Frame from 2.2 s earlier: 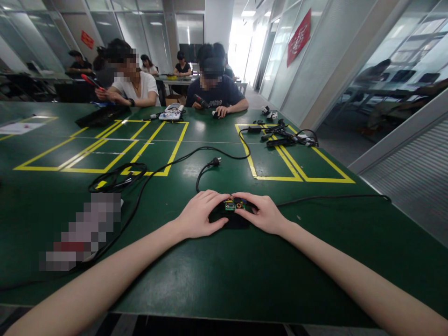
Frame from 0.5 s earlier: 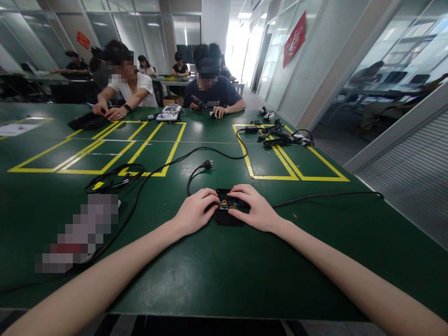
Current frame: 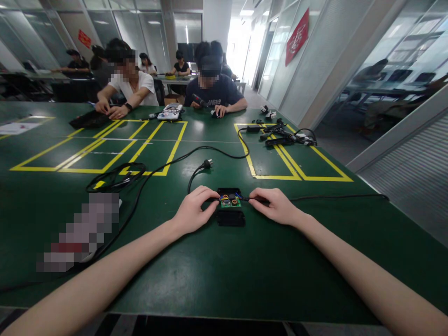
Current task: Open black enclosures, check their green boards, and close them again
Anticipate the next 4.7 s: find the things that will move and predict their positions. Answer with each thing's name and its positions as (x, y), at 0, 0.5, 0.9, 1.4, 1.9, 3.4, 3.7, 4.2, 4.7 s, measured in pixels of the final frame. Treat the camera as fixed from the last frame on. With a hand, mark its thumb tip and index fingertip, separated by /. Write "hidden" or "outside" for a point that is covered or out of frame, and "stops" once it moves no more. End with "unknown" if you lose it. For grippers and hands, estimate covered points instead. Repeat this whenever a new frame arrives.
green circuit board with black power cord: (230, 201) (231, 217) (230, 213) (230, 206) (229, 205) (232, 210) hidden hidden hidden
black enclosure base: (231, 218) (231, 218) (232, 217) (231, 209) (231, 209) (232, 212) (229, 211) (231, 218) (233, 218)
black enclosure lid: (229, 191) (229, 191) (229, 191) (229, 191) (229, 191) (232, 202) (229, 203) (231, 212) (233, 212)
left hand: (217, 202)/(220, 201) (217, 218)/(219, 218) (223, 220)/(219, 212) (221, 212)/(215, 210) (223, 211)/(219, 201) (221, 215)/(223, 200) (223, 214)/(222, 205) (222, 219)/(226, 209) (227, 220)/(223, 213)
right hand: (249, 201)/(252, 206) (247, 214)/(247, 216) (248, 211)/(246, 212) (246, 205)/(242, 208) (240, 195)/(238, 191) (244, 188)/(237, 191) (237, 209)/(233, 201) (235, 218)/(226, 208) (231, 222)/(227, 210)

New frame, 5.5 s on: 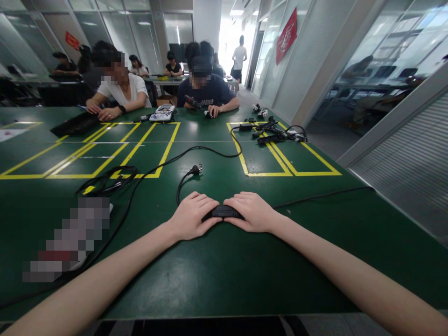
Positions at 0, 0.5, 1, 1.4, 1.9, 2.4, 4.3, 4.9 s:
black enclosure base: (224, 215) (222, 215) (223, 215) (218, 213) (228, 202) (308, 150) hidden hidden
black enclosure lid: (224, 209) (221, 210) (223, 210) (218, 207) (229, 197) (308, 145) hidden hidden
left hand: (222, 218)/(220, 208) (224, 222)/(221, 205) (220, 211)/(219, 204) (221, 217)/(219, 205) (214, 207)/(221, 192) (217, 217)/(223, 215) (218, 218)/(221, 219) (218, 218)/(221, 219)
right hand: (222, 219)/(222, 208) (229, 215)/(222, 207) (229, 221)/(218, 208) (226, 215)/(219, 209) (231, 207)/(217, 189) (301, 153)/(309, 138) unknown

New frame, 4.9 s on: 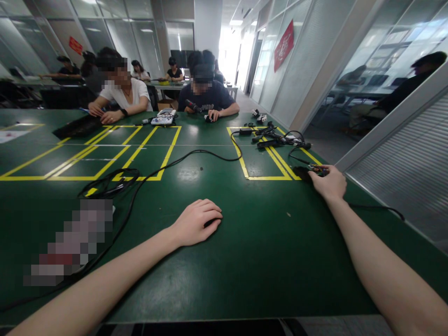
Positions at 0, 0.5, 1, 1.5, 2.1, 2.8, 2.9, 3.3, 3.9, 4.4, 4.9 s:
green circuit board with black power cord: hidden (283, 174) (225, 219) (224, 215) (224, 210) (221, 208) (220, 207) (221, 208) (226, 216) (223, 213) (223, 212)
black enclosure base: hidden (280, 179) (223, 238) (224, 234) (224, 227) (225, 221) (225, 221) (225, 221) (225, 221) (226, 216) (225, 215)
black enclosure lid: hidden (270, 177) (212, 222) (219, 206) (222, 197) stops
left hand: (220, 221)/(222, 222) (220, 220)/(224, 220) (223, 229)/(224, 212) (220, 219)/(225, 213) (217, 213)/(220, 208) (210, 207)/(215, 205) (208, 206)/(214, 203) (209, 206)/(215, 201) (210, 212)/(214, 215) (210, 211)/(213, 215) (207, 210)/(212, 212)

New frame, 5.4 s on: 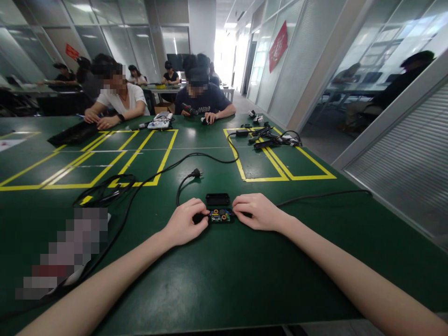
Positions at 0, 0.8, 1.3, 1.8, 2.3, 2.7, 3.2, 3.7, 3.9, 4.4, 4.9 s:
black enclosure lid: (218, 199) (220, 201) (220, 201) (220, 203) (221, 209) (220, 214) (221, 220) (221, 221) (222, 222) (220, 220) (211, 216)
left hand: (205, 217)/(205, 221) (211, 224)/(215, 204) (211, 224)/(215, 197) (211, 224)/(215, 195) (211, 224)/(216, 205) (212, 223)/(216, 213) (213, 229)/(215, 218) (218, 230)/(213, 224) (220, 231)/(214, 225) (221, 231)/(215, 223) (219, 223)/(215, 219)
right hand: (235, 213)/(234, 219) (228, 203)/(227, 196) (227, 205)/(225, 197) (230, 198)/(226, 199) (230, 208)/(229, 208) (229, 223)/(223, 213) (227, 229)/(214, 215) (223, 232)/(215, 220) (221, 235)/(218, 222) (220, 234)/(219, 219) (223, 226)/(212, 213)

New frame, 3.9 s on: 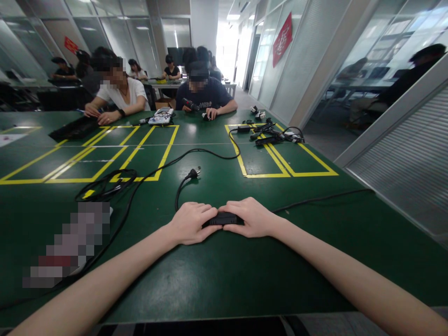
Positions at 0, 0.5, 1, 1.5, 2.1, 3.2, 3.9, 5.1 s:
black enclosure base: (223, 222) (221, 221) (214, 216) (217, 216) (215, 213) (304, 155) (300, 169) (300, 174)
black enclosure lid: (223, 217) (221, 215) (212, 211) (217, 211) (214, 208) (304, 150) (299, 164) (293, 169)
left hand: (221, 226)/(215, 220) (222, 226)/(216, 218) (220, 218)/(216, 214) (221, 222)/(213, 212) (218, 212)/(215, 207) (215, 219)/(219, 215) stops
right hand: (222, 229)/(219, 217) (221, 229)/(220, 214) (224, 221)/(213, 208) (224, 217)/(216, 207) (225, 216)/(211, 207) (298, 155)/(304, 141) (294, 166)/(301, 160) (302, 165)/(314, 160)

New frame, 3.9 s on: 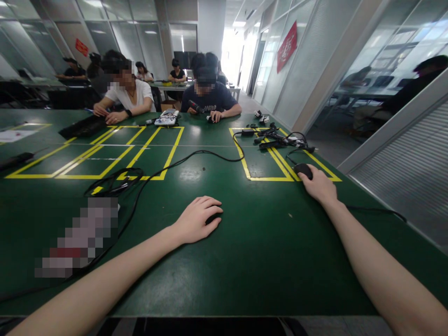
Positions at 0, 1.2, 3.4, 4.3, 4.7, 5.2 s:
green circuit board with black power cord: hidden (302, 173) hidden (228, 216) (227, 214) (225, 208)
black enclosure base: (304, 174) (303, 178) hidden (228, 229) (229, 227) (227, 225)
black enclosure lid: (303, 169) (297, 173) hidden (214, 219) (220, 201) (223, 197)
left hand: (220, 219)/(224, 216) (219, 219)/(224, 216) (220, 219)/(224, 216) (223, 225)/(229, 208) (223, 223)/(227, 198) (225, 229)/(227, 194)
right hand: (298, 171)/(305, 164) (306, 170)/(318, 165) unknown

